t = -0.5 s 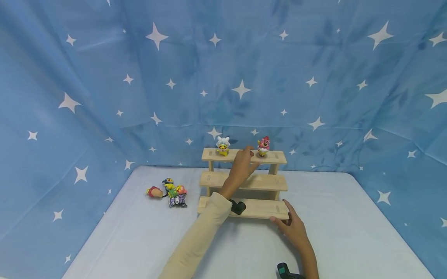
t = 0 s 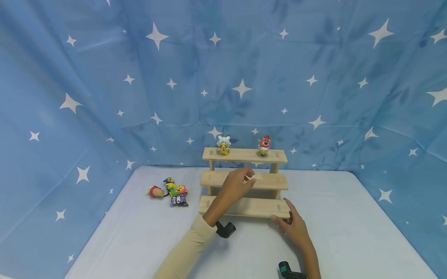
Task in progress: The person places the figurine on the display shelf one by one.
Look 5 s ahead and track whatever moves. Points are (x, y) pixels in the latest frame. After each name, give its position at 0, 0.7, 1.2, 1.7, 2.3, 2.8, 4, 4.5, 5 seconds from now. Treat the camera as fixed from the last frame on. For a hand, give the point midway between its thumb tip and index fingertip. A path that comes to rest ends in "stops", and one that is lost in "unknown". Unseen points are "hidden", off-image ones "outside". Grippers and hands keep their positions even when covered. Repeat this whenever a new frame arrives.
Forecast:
left hand: (259, 177) (239, 198) (212, 193) (187, 195) (182, 199) (182, 206) (187, 203) (187, 202) (186, 196)

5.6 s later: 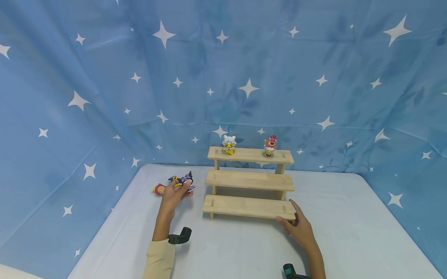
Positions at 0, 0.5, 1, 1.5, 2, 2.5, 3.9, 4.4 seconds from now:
purple and black Kuromi figurine: (186, 182) (197, 178) (212, 175) (222, 172) (224, 170) stops
left hand: (190, 182) (204, 180) (219, 177) (226, 174) (226, 172) (228, 171) stops

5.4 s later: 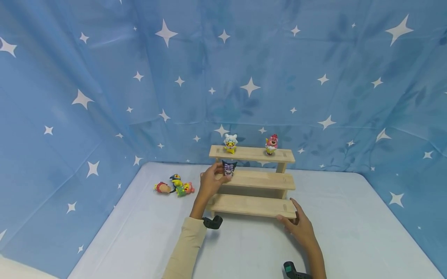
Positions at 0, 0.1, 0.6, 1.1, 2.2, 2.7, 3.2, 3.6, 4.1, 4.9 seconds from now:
left hand: (232, 171) (231, 170) (231, 170) (231, 171) (224, 171) (204, 173) (185, 185) (188, 188) (191, 192) (193, 192)

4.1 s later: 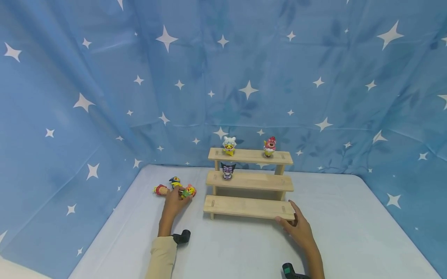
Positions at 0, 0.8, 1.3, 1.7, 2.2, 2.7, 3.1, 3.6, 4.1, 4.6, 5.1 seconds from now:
pink-hooded yellow and green figurine: (188, 192) (188, 192) (187, 188) (184, 181) (189, 178) (191, 173) (204, 173) (238, 179) (259, 180) (269, 178) (270, 176)
left hand: (190, 194) (192, 194) (187, 191) (186, 183) (192, 179) (196, 175) (208, 175) (241, 180) (263, 182) (272, 179) (274, 177)

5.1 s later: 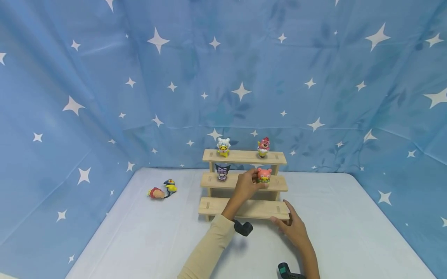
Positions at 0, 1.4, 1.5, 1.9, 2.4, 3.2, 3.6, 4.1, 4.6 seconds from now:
left hand: (268, 178) (267, 177) (267, 176) (267, 177) (266, 177) (267, 176) (267, 176) (259, 181) (249, 197)

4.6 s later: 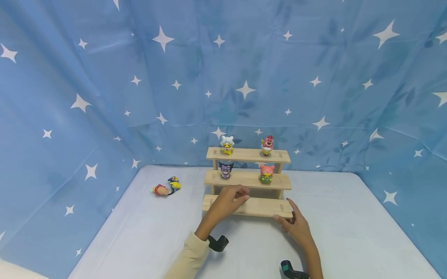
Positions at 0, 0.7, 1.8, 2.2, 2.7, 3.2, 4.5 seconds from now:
red and yellow ice cream cone figurine: (161, 190) (161, 190) (161, 191) (160, 191) (161, 191) (159, 193) (178, 175)
left hand: (252, 195) (218, 198) (165, 188) (166, 190) (165, 192) (160, 192) (182, 174)

